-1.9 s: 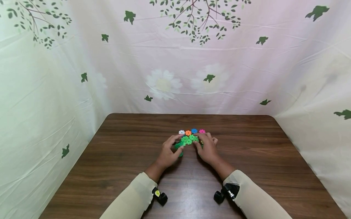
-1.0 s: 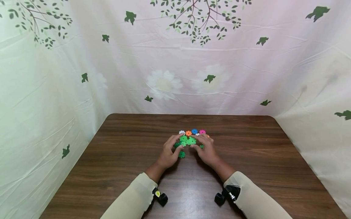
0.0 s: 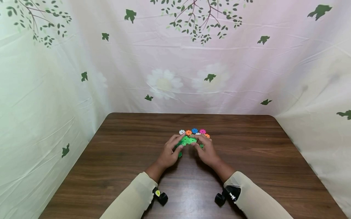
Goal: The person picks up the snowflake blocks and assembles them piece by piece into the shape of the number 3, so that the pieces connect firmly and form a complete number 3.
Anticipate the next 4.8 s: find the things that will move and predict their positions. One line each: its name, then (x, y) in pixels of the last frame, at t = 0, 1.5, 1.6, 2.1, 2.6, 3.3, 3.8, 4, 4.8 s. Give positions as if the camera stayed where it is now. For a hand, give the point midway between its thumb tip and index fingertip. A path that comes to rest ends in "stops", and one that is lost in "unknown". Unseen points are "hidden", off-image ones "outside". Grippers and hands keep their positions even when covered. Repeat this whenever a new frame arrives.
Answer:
right hand: (194, 141) (192, 143) (192, 143) (193, 143) (191, 144) (201, 145) (204, 147) (204, 147) (201, 147)

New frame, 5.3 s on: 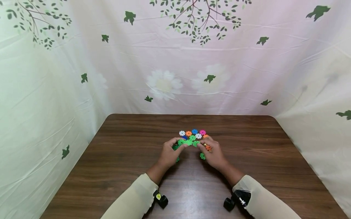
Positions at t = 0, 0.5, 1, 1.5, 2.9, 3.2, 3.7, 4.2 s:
light green snowflake block: (203, 156) (203, 156) (203, 156) (203, 156) (203, 155) (203, 155) (203, 153) (201, 147)
left hand: (189, 143) (190, 143) (191, 144) (192, 144) (184, 137) stops
right hand: (200, 146) (200, 146) (199, 147) (198, 148) (201, 154) (202, 156) (202, 154) (201, 148)

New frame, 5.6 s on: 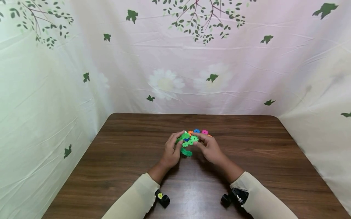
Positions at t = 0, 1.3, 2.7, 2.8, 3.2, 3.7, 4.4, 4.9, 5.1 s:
right hand: (195, 139) (196, 140) (196, 137) (195, 138) (196, 140) (195, 143) (194, 146) stops

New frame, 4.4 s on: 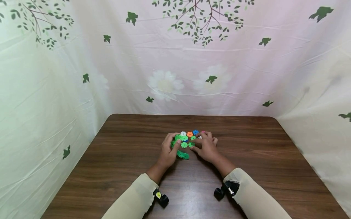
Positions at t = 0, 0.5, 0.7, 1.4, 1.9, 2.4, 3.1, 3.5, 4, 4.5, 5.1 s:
light green snowflake block: (191, 144) (193, 145) (193, 145) (192, 140) (192, 137) (191, 136) (191, 137) (189, 139) (189, 139) (188, 138) (185, 137)
right hand: (193, 147) (195, 147) (195, 147) (195, 141) (195, 140) (195, 140) (195, 141) (194, 142) (193, 144) stops

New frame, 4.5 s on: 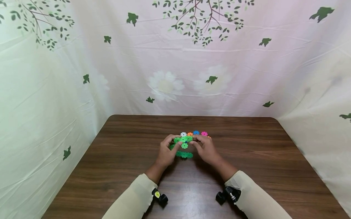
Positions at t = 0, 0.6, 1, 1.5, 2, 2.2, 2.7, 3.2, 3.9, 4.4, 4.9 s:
light green snowflake block: (185, 145) (185, 145) (185, 145) (186, 146) (190, 146) (191, 146) (191, 141) (189, 139) stops
right hand: (192, 144) (191, 143) (188, 145) (189, 151) (190, 147) (190, 148) (190, 142) (190, 140) (189, 139) stops

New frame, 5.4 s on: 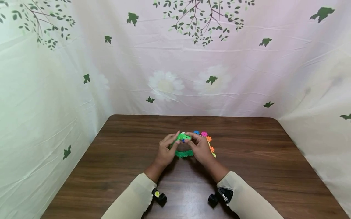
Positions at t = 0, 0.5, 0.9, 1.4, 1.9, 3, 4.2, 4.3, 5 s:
green snowflake block chain: (174, 143) (171, 141) stops
light green snowflake block: (187, 137) (183, 137) (182, 135) stops
right hand: (186, 138) (187, 137) (194, 133) (196, 137) (197, 139) (196, 142) (196, 142) (196, 141) (194, 138)

